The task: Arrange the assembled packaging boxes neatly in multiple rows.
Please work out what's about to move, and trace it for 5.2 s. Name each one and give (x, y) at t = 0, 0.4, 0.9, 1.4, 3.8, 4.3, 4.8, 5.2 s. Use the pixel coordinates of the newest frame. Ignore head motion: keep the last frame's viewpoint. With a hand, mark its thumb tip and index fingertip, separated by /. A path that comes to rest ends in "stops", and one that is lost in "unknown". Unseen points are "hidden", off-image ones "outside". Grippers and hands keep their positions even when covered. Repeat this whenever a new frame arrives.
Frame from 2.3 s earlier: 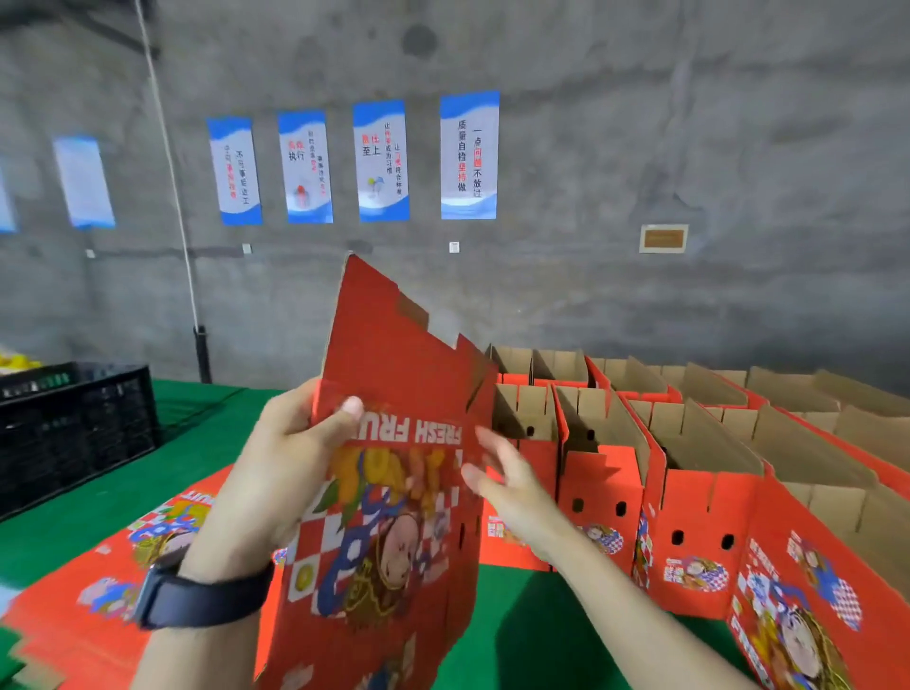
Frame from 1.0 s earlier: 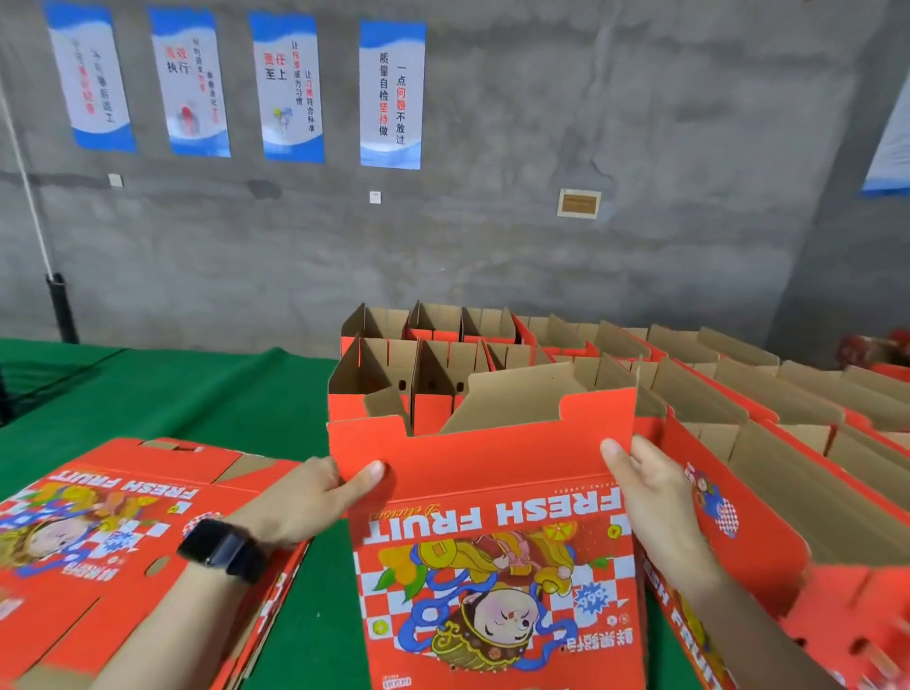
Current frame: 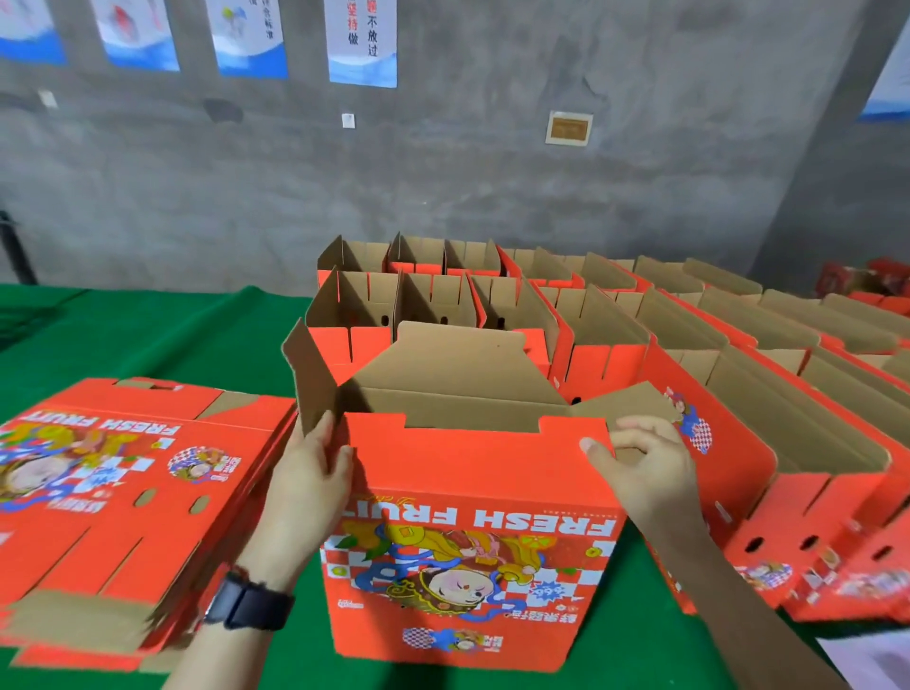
red Fresh Fruit cardboard box: (469, 512) (464, 512) (458, 508) (458, 506) (454, 498) (476, 488) (493, 494) (602, 490)
left hand: (342, 448)/(332, 406) (335, 467)/(373, 372) (403, 433)/(423, 369) (397, 436)/(407, 370) (339, 397)/(351, 427) (390, 509)/(379, 482) (490, 400)/(454, 425) (557, 472)/(549, 435)
right hand: (582, 445)/(597, 457) (569, 451)/(597, 364) (573, 448)/(598, 368) (546, 383)/(547, 392) (588, 441)/(566, 441) (541, 588)/(550, 559) (549, 594)/(541, 576) (613, 625)/(621, 607)

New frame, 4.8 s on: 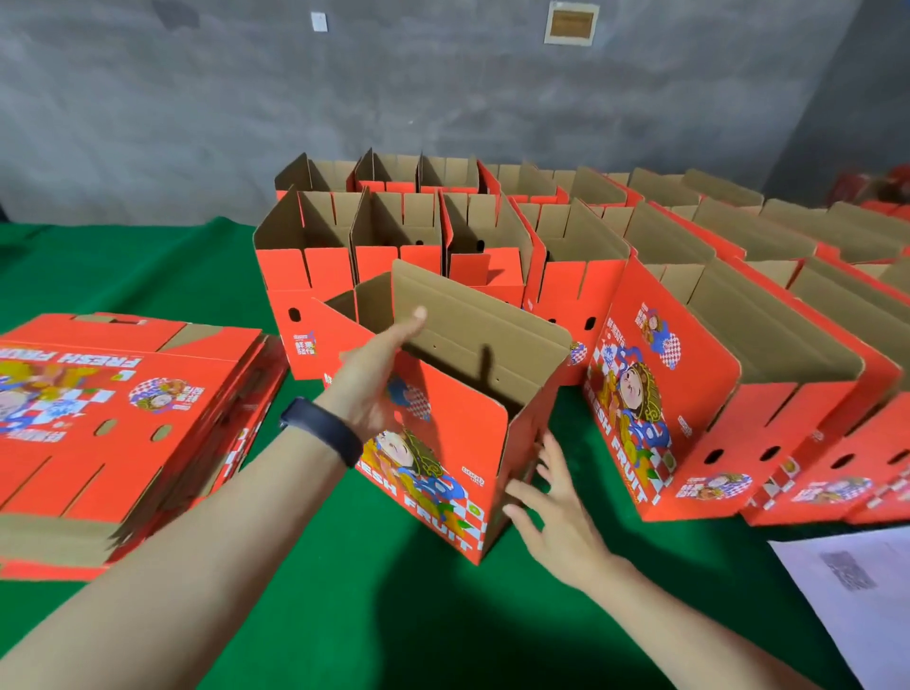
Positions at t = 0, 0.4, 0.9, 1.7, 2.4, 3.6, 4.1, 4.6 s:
red Fresh Fruit cardboard box: (444, 413) (566, 403) (679, 400) (665, 378) (629, 379) stops
red Fresh Fruit cardboard box: (100, 413) (100, 413) (100, 413) (100, 413) outside outside (191, 332) (253, 380)
left hand: (434, 313)/(408, 345) (510, 388)/(506, 352) (569, 360)/(582, 351) (602, 380)/(604, 343) (153, 444)/(142, 424) (19, 307)/outside (103, 258)/(113, 263) (184, 341)/(197, 334)
right hand: (506, 506)/(499, 490) (568, 533)/(577, 516) (611, 520)/(620, 500) (611, 493)/(609, 450) (241, 426)/(243, 407) (227, 286)/(218, 272) (477, 343)/(469, 322) (420, 324)/(437, 302)

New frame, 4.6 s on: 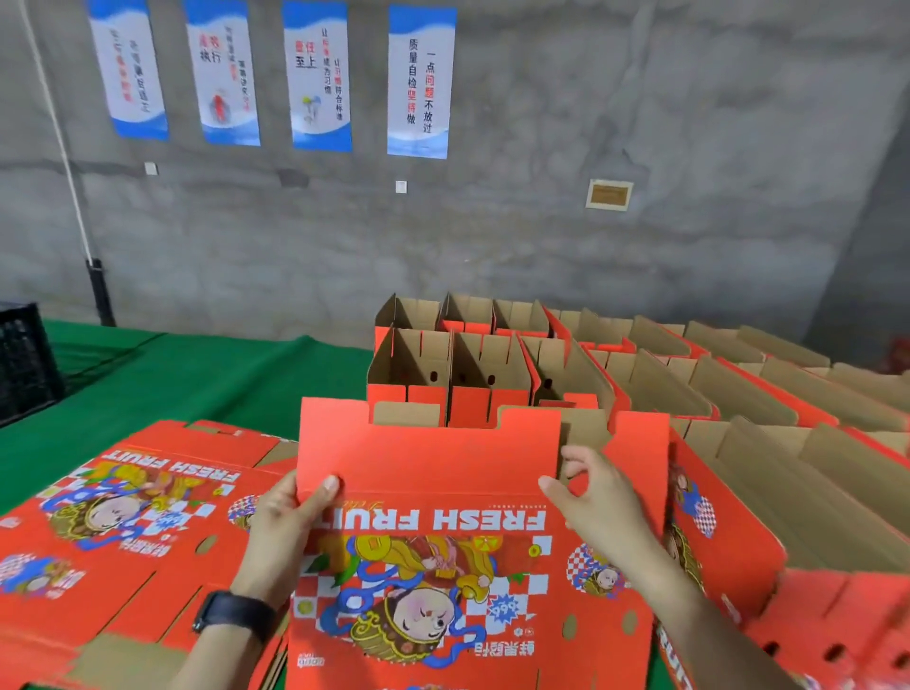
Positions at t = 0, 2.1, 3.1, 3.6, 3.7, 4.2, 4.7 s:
red Fresh Fruit cardboard box: (476, 555) (543, 613) (481, 597) (476, 610) (476, 614) (476, 626) (475, 628)
left hand: (336, 480)/(343, 472) (387, 525)/(440, 470) (402, 489)/(413, 440) (375, 478)/(386, 460) (367, 478)/(387, 484) (423, 523)/(408, 464) (421, 524)/(411, 463)
right hand: (540, 479)/(552, 457) (627, 526)/(685, 437) (567, 536)/(547, 517) (559, 426)/(539, 476) (536, 460)/(534, 490) (528, 545)/(509, 464) (521, 541)/(509, 460)

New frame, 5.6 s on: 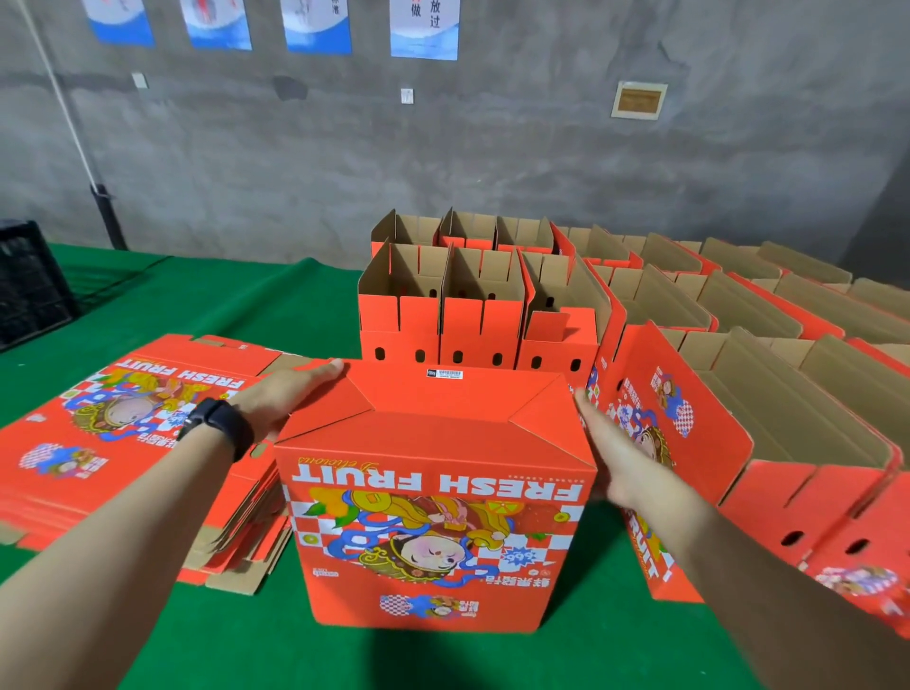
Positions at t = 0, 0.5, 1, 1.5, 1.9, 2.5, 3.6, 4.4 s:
red Fresh Fruit cardboard box: (434, 495) (419, 404) (477, 411) (547, 449) (552, 444) (683, 456) (613, 440) (613, 440)
red Fresh Fruit cardboard box: (142, 424) (142, 424) (142, 424) (142, 424) (142, 424) (142, 424) (130, 417) (98, 424)
left hand: (348, 355)/(349, 375) (298, 291)/(324, 338) (368, 425)/(367, 431) (500, 352)/(510, 397) (494, 420)/(495, 416) (583, 413)/(598, 405) (303, 433)/(298, 443) (147, 466)/(160, 468)
right hand: (556, 391)/(543, 430) (566, 362)/(538, 382) (516, 477)/(538, 416) (538, 578)/(537, 537) (567, 580)/(532, 515) (601, 585)/(622, 560) (465, 498)/(478, 482) (266, 452)/(276, 478)

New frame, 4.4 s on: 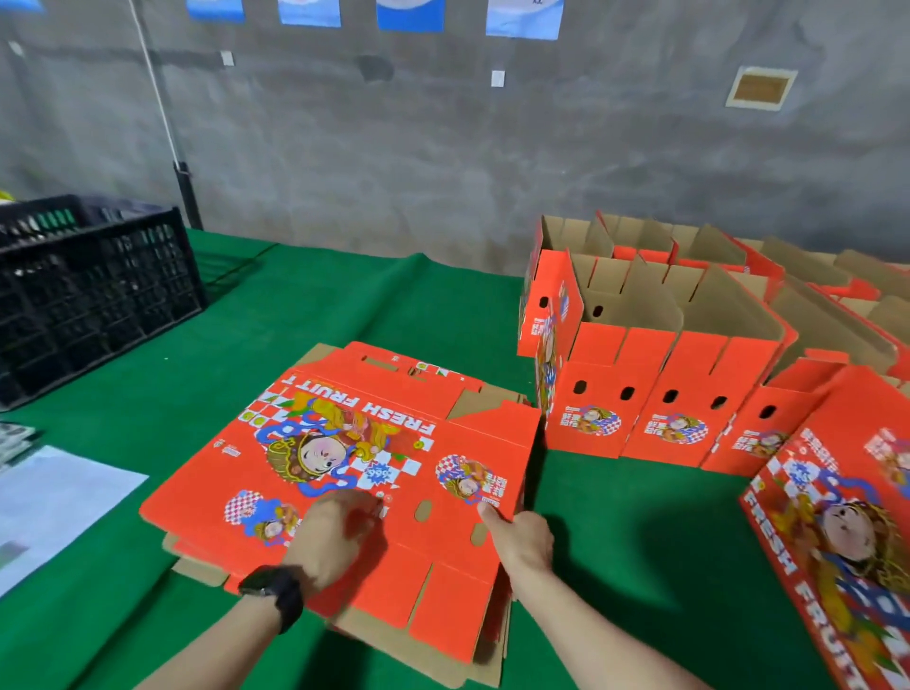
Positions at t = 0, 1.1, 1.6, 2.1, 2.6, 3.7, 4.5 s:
red Fresh Fruit cardboard box: (348, 477) (845, 565) outside hidden hidden outside outside
left hand: (369, 515)/(380, 517) (471, 347)/(464, 336) (546, 399)/(540, 376) (525, 435)/(534, 406) (635, 445)/(584, 458) (613, 448)/(600, 437) (653, 426)/(657, 401)
right hand: (479, 502)/(491, 533) (828, 553)/(846, 509) (803, 461)/(815, 415) (800, 437)/(799, 458) (887, 403)/(848, 431) outside outside

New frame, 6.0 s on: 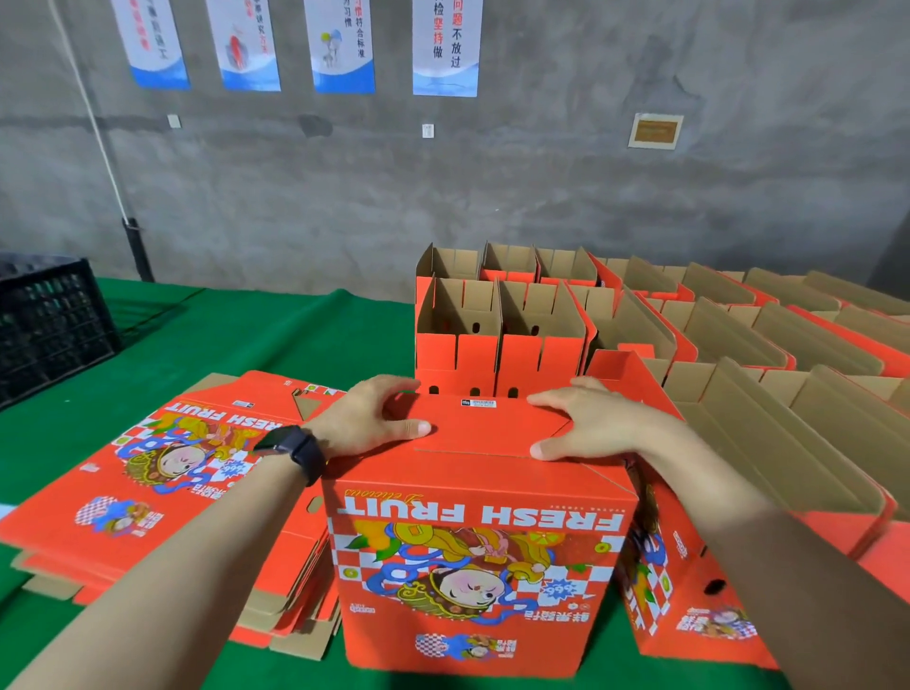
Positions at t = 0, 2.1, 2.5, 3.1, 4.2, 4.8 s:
red Fresh Fruit cardboard box: (476, 529) (477, 474) (499, 472) (558, 480) (622, 499) (608, 487)
left hand: (428, 425)/(421, 387) (324, 367)/(371, 423) (363, 509)/(379, 480) (483, 418)/(511, 444) (573, 421)/(564, 430) (267, 515)/(277, 506)
right hand: (528, 449)/(525, 393) (602, 381)/(584, 390) (594, 460)/(603, 399) (572, 601)/(584, 507) (600, 646)/(577, 585) (400, 548)/(411, 512)

